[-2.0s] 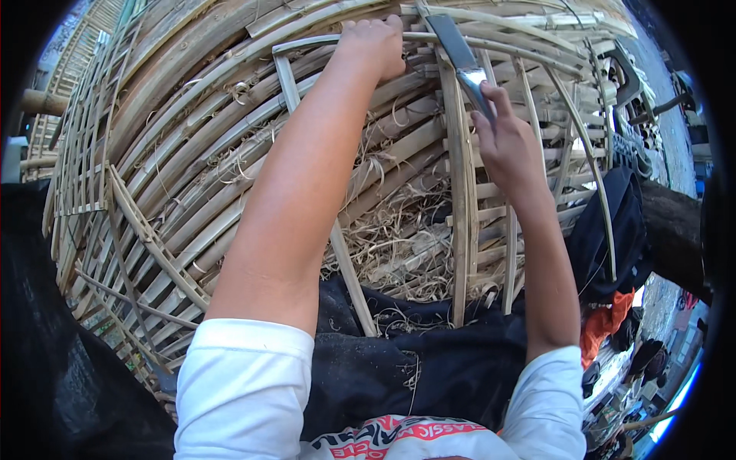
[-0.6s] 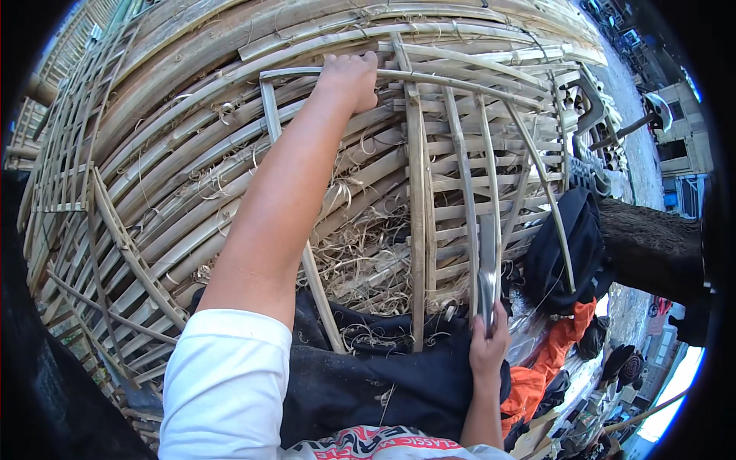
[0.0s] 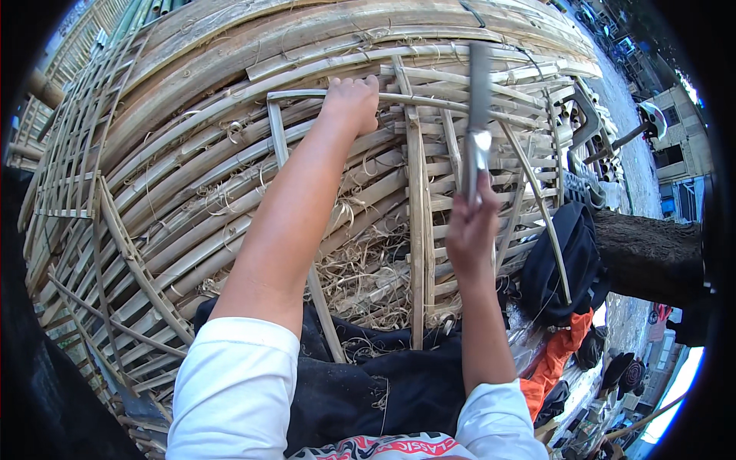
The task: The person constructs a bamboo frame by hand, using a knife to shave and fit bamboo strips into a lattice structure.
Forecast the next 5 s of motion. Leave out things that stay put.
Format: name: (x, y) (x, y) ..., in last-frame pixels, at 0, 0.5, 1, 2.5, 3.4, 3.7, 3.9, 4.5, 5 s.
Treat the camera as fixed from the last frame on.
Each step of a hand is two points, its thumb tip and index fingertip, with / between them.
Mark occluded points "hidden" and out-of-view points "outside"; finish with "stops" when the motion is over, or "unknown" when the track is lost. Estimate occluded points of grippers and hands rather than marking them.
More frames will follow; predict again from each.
broad steel knife: (478, 129) (452, 115) (432, 125) (438, 129) (460, 222) (407, 227) (399, 226) (399, 228) (410, 221)
comb-shaped bamboo frame: (415, 198) (415, 201) (414, 206) (415, 205) (407, 211) (405, 198) (408, 193) (416, 198) (416, 190)
left hand: (365, 117)/(363, 86) (367, 118)/(364, 84) (364, 117)/(362, 84) (366, 120)/(363, 89) (358, 114)/(360, 78) (353, 113)/(353, 88) (352, 107)/(350, 88) (365, 98)/(360, 81) (364, 101)/(356, 89)
right hand: (451, 196)/(467, 169) (453, 179)/(462, 156) (443, 182)/(452, 154) (448, 187)/(457, 163) (428, 277)/(460, 255) (398, 289)/(428, 266) (405, 284)/(427, 264) (413, 283)/(431, 264) (419, 282)/(433, 262)

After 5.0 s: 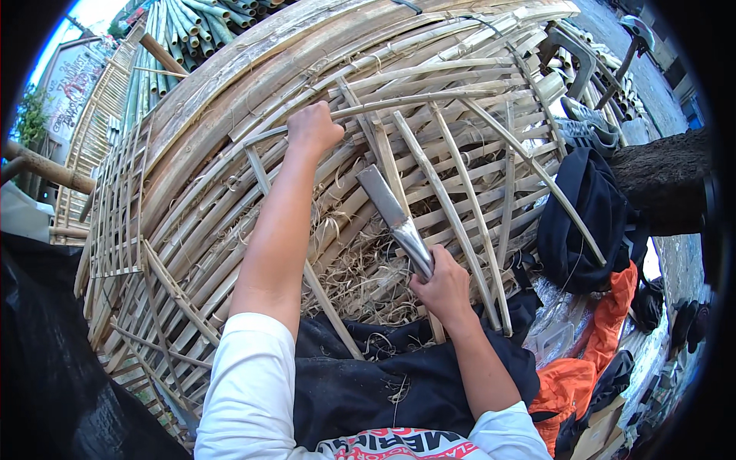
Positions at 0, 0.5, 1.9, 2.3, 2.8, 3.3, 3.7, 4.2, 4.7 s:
left hand: (329, 127)/(322, 118) (333, 129)/(325, 120) (360, 116)/(356, 111) stops

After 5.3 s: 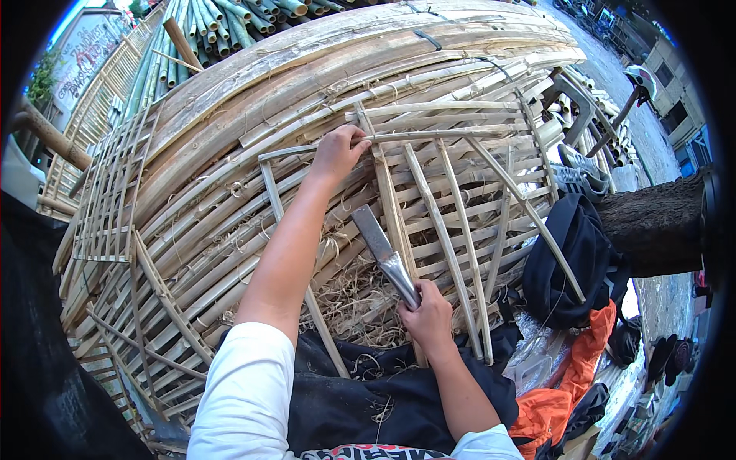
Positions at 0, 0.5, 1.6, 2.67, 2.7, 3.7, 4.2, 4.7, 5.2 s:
broad steel knife: (385, 256) (389, 255) (396, 169) (403, 158) (403, 163) stops
comb-shaped bamboo frame: (391, 219) (393, 217) (405, 224) stops
left hand: (369, 141)/(364, 137) (350, 157)/(353, 138) (360, 167)/(361, 138) (352, 164)/(351, 139) stops
right hand: (405, 301)/(415, 284) (407, 301)/(419, 285) (406, 215)/(407, 180) (414, 205)/(415, 182) stops

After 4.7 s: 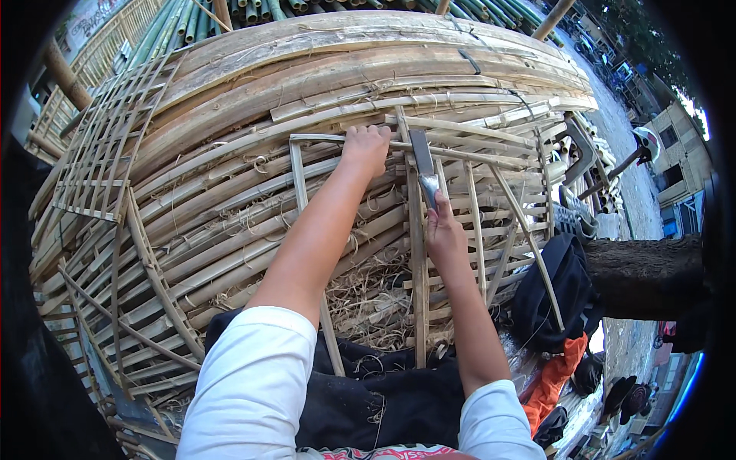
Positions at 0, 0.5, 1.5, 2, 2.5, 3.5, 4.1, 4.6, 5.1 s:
broad steel knife: (427, 175) (424, 176) (451, 164) (442, 164) (415, 175) (431, 167) (446, 165) (453, 158) (440, 164)
right hand: (430, 212)/(437, 192) (429, 216)/(435, 195) (439, 211)/(446, 190) (443, 212)/(450, 188) (426, 216)/(434, 190) (441, 213)/(449, 188) (439, 215)/(452, 189) (440, 212)/(457, 186) (438, 216)/(449, 194)

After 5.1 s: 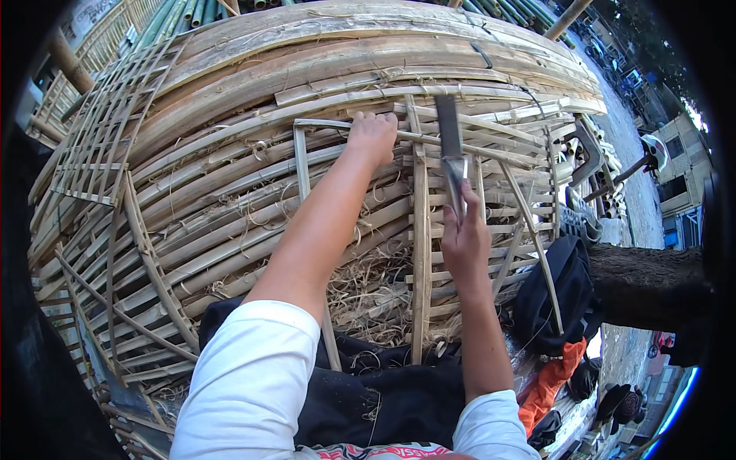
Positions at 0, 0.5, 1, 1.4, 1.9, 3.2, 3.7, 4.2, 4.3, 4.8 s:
broad steel knife: (453, 156) (464, 160) (438, 176) (440, 175) (438, 173) (470, 330) outside hidden hidden hidden
comb-shaped bamboo frame: (422, 228) (423, 227) (423, 230) (425, 230) (420, 230) (507, 298) hidden hidden outside (490, 433)
left hand: (384, 151)/(386, 125) (382, 151)/(386, 127) (384, 152)/(386, 125) (385, 150)/(387, 124) (383, 150)/(385, 123) (562, 264)/(621, 215) unknown
right hand: (448, 210)/(461, 187) (449, 214)/(461, 187) (443, 214)/(453, 190) (441, 217)/(450, 192) (442, 214)/(451, 192) (431, 356)/(458, 342) outside unknown

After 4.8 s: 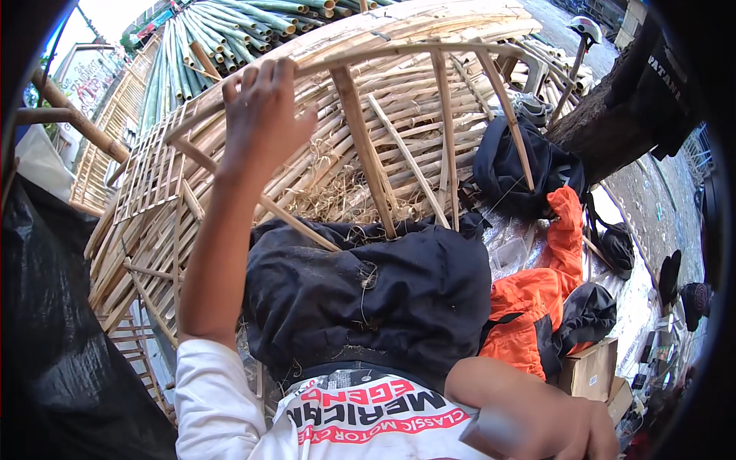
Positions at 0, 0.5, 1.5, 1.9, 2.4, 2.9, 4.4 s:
broad steel knife: (489, 434) (475, 285) (374, 201) (379, 194) (373, 193) (388, 184) (405, 204)
left hand: (309, 99)/(292, 68) (318, 86)/(319, 58) (201, 454)/(133, 387) unknown

